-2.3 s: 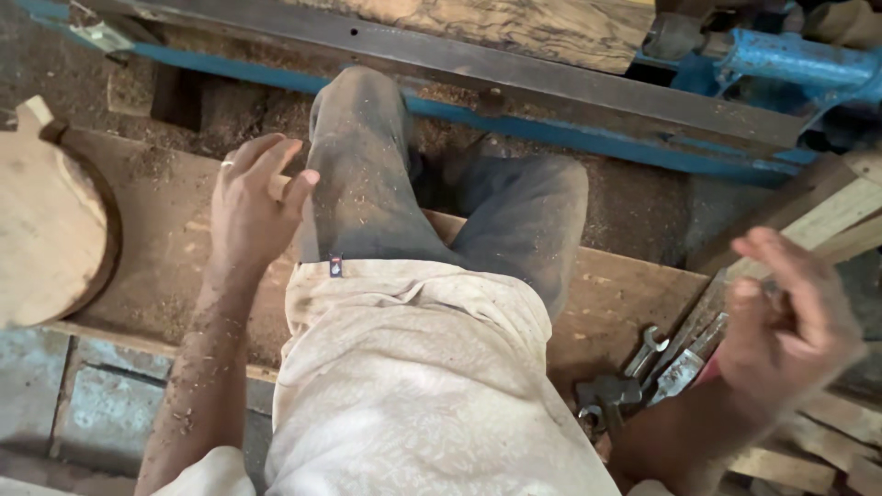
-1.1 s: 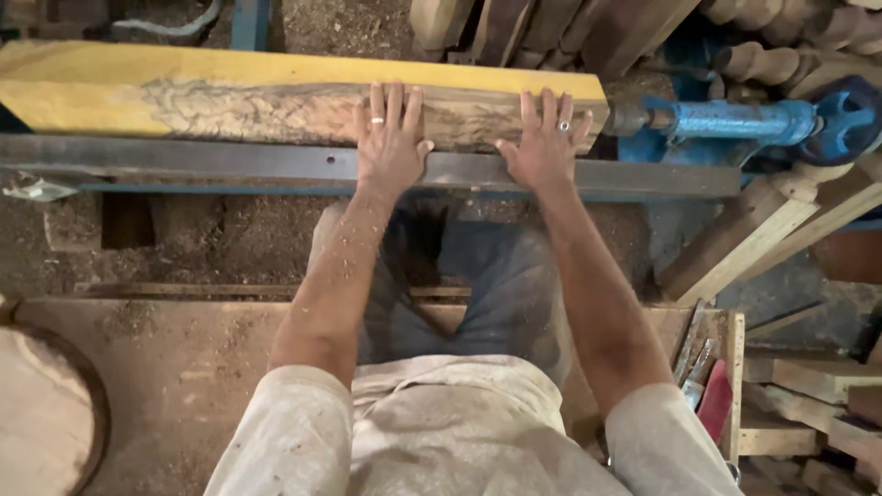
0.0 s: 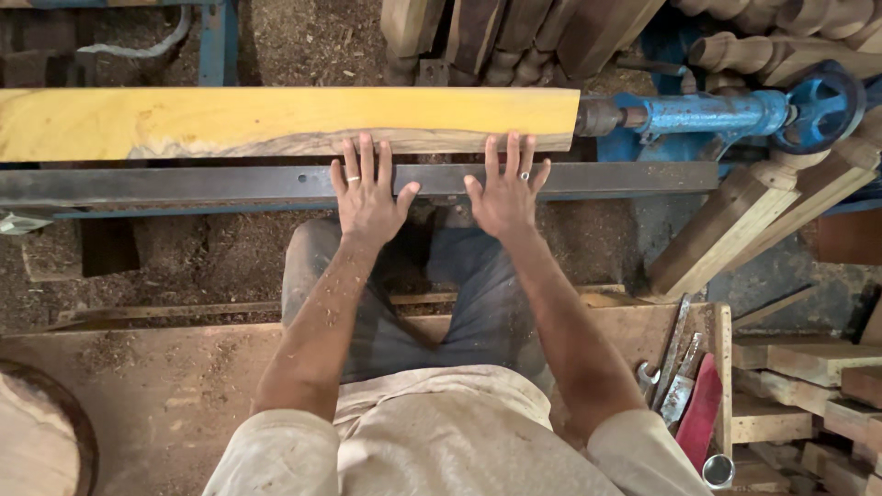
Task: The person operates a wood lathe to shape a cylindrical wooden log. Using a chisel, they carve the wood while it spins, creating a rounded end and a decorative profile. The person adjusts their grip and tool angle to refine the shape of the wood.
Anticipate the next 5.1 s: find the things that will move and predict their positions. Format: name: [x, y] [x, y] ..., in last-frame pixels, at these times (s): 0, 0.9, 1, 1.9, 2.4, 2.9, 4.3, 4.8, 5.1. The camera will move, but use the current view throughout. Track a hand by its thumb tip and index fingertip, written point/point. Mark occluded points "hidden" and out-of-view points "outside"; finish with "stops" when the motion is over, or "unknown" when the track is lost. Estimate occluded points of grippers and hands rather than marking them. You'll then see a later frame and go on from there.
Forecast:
long yellow wooden log: [287, 123] [297, 131] [293, 136] [314, 159] [381, 159] stops
long flat steel chisel: [671, 350] [671, 350] [671, 350] [671, 350] [671, 350] [671, 350] hidden [720, 415] [738, 449]
silver open-ended wrench: [645, 386] [645, 386] [645, 386] [645, 386] [645, 386] [650, 427] hidden outside outside
left hand: [415, 184]/[382, 142] [400, 74]/[370, 75] [400, 87]/[372, 93] [407, 174]/[381, 132] [373, 256]/[352, 229] [276, 342]/[248, 318] outside outside [5, 248]/outside
right hand: [468, 179]/[492, 138] [514, 125]/[542, 92] [513, 131]/[542, 96] [586, 372]/[605, 357] [607, 403]/[613, 394] [650, 421]/[656, 419] [651, 361]/[680, 350] [690, 407]/[712, 401] [723, 438]/[743, 434]

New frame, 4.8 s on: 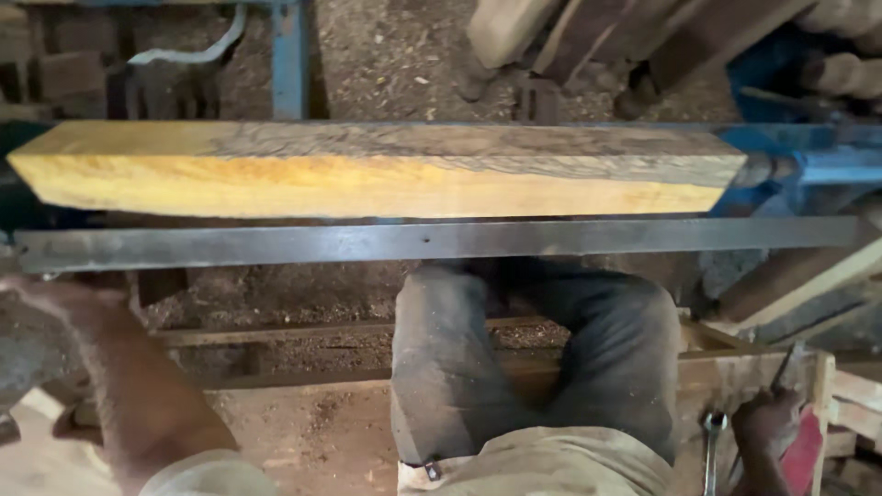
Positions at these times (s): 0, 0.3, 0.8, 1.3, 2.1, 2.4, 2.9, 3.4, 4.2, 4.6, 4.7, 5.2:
long yellow wooden log: [379, 168] [379, 168] [413, 169] [432, 190] stops
long flat steel chisel: [777, 391] [785, 422] [732, 416] [682, 382] [758, 345] [696, 361] [665, 406] [676, 397] [666, 340] [570, 286] [561, 296] [563, 315]
left hand: outside/[36, 224] [71, 227]/[53, 216] [507, 102]/[467, 99] [600, 401]/[576, 382] outside/[727, 469] [860, 450]/[824, 406] [844, 467]/[796, 436] outside outside [660, 464]/[672, 467] [616, 362]/[627, 358] [594, 272]/[612, 262]
right hand: [751, 384]/[773, 379] [782, 414]/[800, 409] [745, 430]/[752, 429] [712, 415]/[716, 404] [736, 428]/[728, 427] [707, 417]/[704, 423] [677, 453]/[685, 460] [682, 445]/[691, 450] [671, 422]/[670, 427] [604, 365]/[603, 349] [595, 353]/[588, 347] [596, 359]/[590, 346]

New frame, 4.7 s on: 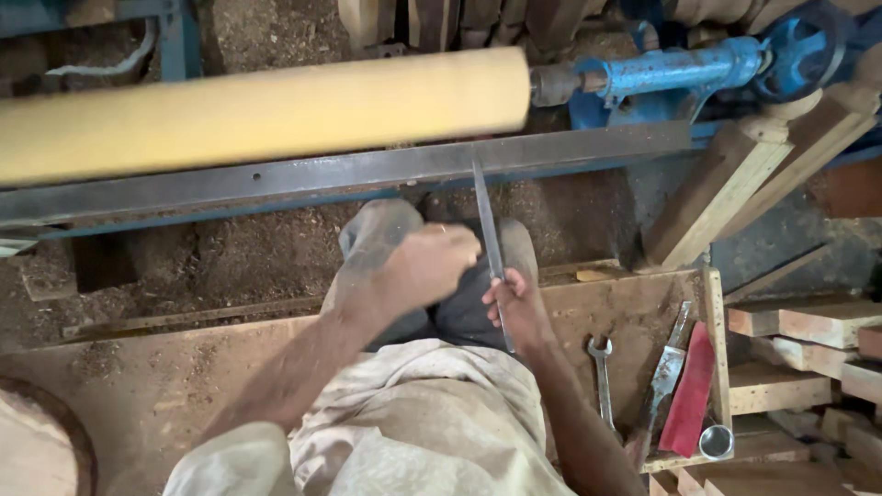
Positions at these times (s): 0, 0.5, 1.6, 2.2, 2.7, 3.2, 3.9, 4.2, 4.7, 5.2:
long flat steel chisel: [492, 252] [491, 255] [488, 234] [493, 237] [509, 239] [499, 232] [513, 226] [511, 226] [499, 232] [507, 231]
left hand: [465, 266]/[478, 262] [471, 201]/[486, 189] [473, 184]/[485, 166] [475, 187]/[494, 160] [503, 179]/[529, 155] [485, 179]/[503, 156] [480, 178]/[489, 155] [481, 177]/[490, 153] [487, 178]/[503, 153] [503, 177]/[522, 152]
right hand: [495, 286]/[492, 283] [492, 289]/[491, 281] [496, 277]/[500, 248] [495, 275]/[501, 246] [504, 267]/[516, 242] [499, 271]/[507, 240] [529, 261]/[523, 230] [524, 260]/[521, 232] [498, 267]/[505, 241] [502, 265]/[515, 238]

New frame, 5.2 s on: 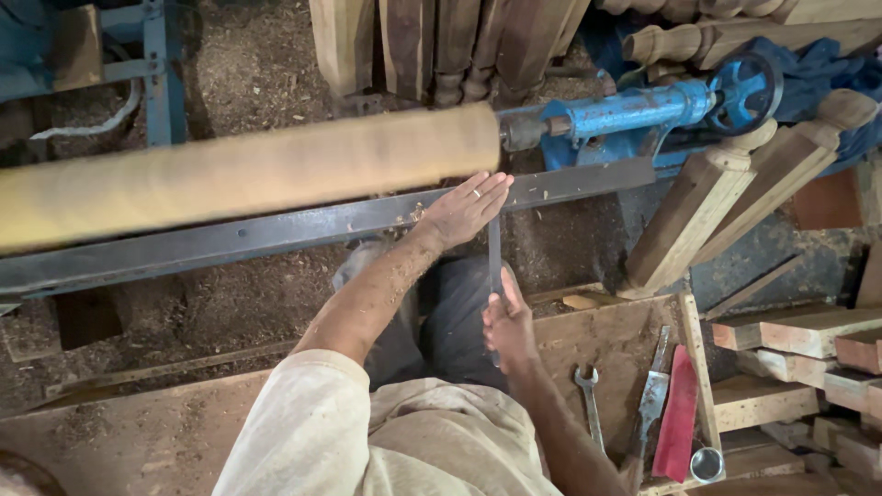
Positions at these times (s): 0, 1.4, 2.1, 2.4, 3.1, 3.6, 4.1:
long flat steel chisel: [495, 265] [510, 257] [500, 259] [503, 260] [517, 256] stops
right hand: [491, 298]/[502, 270] [523, 290]/[520, 258] [505, 292]/[508, 264] [502, 292]/[508, 263] [523, 292]/[524, 261] [514, 291]/[516, 261] [512, 290]/[517, 262]

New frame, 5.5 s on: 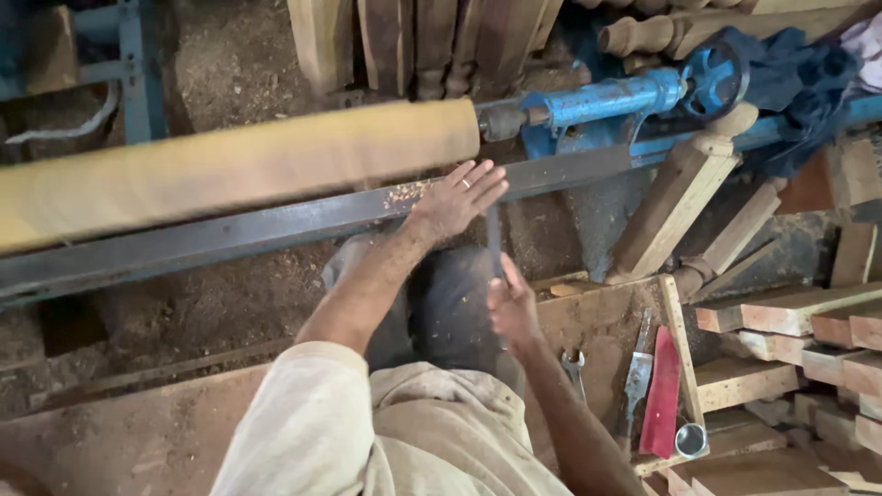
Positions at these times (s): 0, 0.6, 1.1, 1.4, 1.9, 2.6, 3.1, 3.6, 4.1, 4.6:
long flat steel chisel: [495, 255] [487, 257] [477, 251] [486, 245] [493, 240] [467, 252] [465, 246] [476, 246] [468, 253] [461, 253]
left hand: [487, 212]/[503, 181] [472, 238]/[493, 215] [457, 202]/[471, 180] [460, 203]/[469, 181] [461, 199]/[467, 176] [458, 202]/[473, 180] [441, 202]/[450, 180] stops
right hand: [505, 280]/[512, 253] [485, 289]/[483, 275] [476, 275]/[481, 246] [492, 272]/[492, 244] [503, 265]/[499, 239] [464, 276]/[474, 250] [471, 275]/[472, 247] [487, 272]/[483, 245] [472, 279]/[472, 251] [460, 278]/[465, 250]

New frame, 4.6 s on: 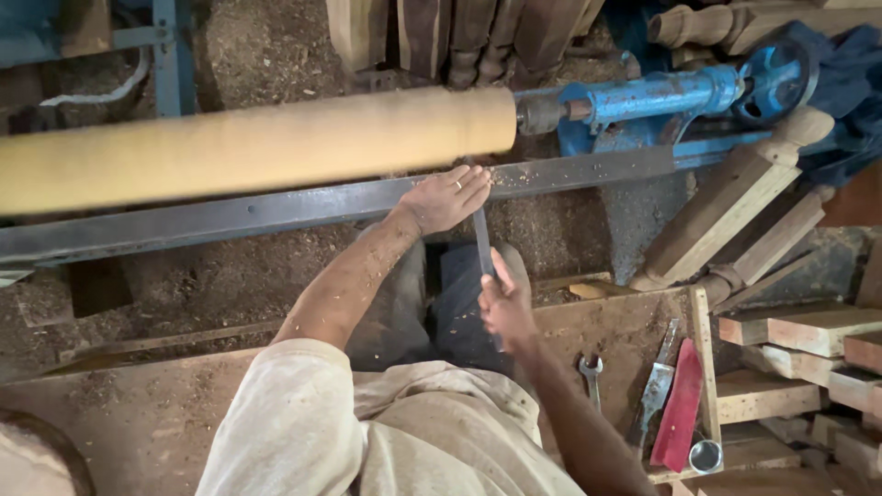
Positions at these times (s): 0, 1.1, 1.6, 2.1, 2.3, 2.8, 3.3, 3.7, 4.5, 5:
left hand: [470, 202]/[485, 181] [471, 203]/[482, 181] [467, 208]/[480, 185] [465, 212]/[480, 193] [466, 209]/[480, 190] [466, 206]/[479, 185] [466, 208]/[478, 185] [466, 208]/[480, 187] [465, 208]/[476, 184] [480, 225]/[501, 197]
right hand: [483, 279]/[489, 250] [511, 276]/[506, 246] [489, 281]/[491, 252] [506, 286]/[503, 257] [509, 284]/[506, 254] [507, 279]/[504, 249] [503, 278]/[502, 248] [481, 287]/[486, 257] [493, 280]/[495, 251] [495, 285]/[503, 255]

